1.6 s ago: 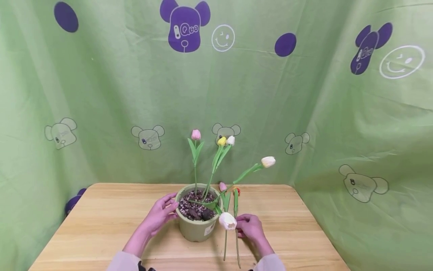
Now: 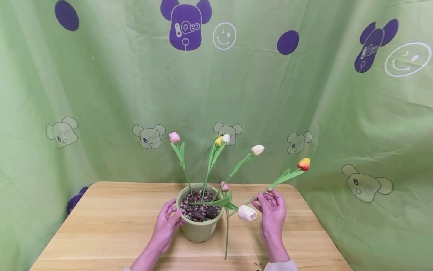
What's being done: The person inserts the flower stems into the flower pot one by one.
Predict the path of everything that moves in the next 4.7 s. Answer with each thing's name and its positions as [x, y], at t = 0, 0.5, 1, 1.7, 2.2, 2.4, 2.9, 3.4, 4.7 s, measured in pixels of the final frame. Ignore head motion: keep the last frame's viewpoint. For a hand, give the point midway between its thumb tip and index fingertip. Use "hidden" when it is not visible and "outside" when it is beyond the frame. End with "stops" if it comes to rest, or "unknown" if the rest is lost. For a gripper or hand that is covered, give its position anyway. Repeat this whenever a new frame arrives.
orange-yellow tulip stem: [270, 189] [274, 188] [269, 184] [258, 183] [271, 187] [280, 192] [278, 195] [265, 192] [246, 188]
right hand: [273, 191] [275, 190] [269, 187] [258, 188] [271, 190] [279, 193] [275, 196] [263, 195] [247, 194]

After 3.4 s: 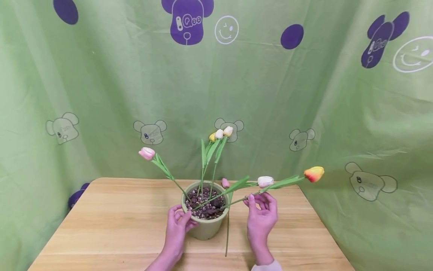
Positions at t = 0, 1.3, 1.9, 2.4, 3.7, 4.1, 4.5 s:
orange-yellow tulip stem: [267, 190] [247, 185] [242, 186] [237, 185] [242, 185] stops
right hand: [265, 193] [248, 192] [242, 195] [238, 194] [241, 196] [248, 199] [244, 209]

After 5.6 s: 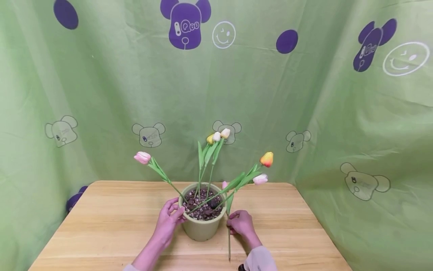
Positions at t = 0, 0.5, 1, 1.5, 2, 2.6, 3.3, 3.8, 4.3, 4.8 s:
pink tulip stem with red center: [229, 218] [234, 217] [246, 215] [268, 201] [272, 197] [259, 189] [242, 184] [230, 187] [224, 188] [214, 192]
right hand: [238, 220] [245, 220] [257, 216] [273, 206] [274, 202] [260, 198] [246, 189] [237, 190] [231, 192] [222, 198]

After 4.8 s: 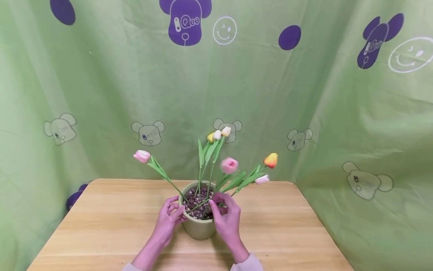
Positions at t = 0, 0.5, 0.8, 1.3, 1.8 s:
pink tulip stem with red center: [215, 192] [208, 193] [207, 192] [202, 190] [202, 187]
right hand: [222, 197] [216, 199] [214, 199] [210, 199] [210, 198]

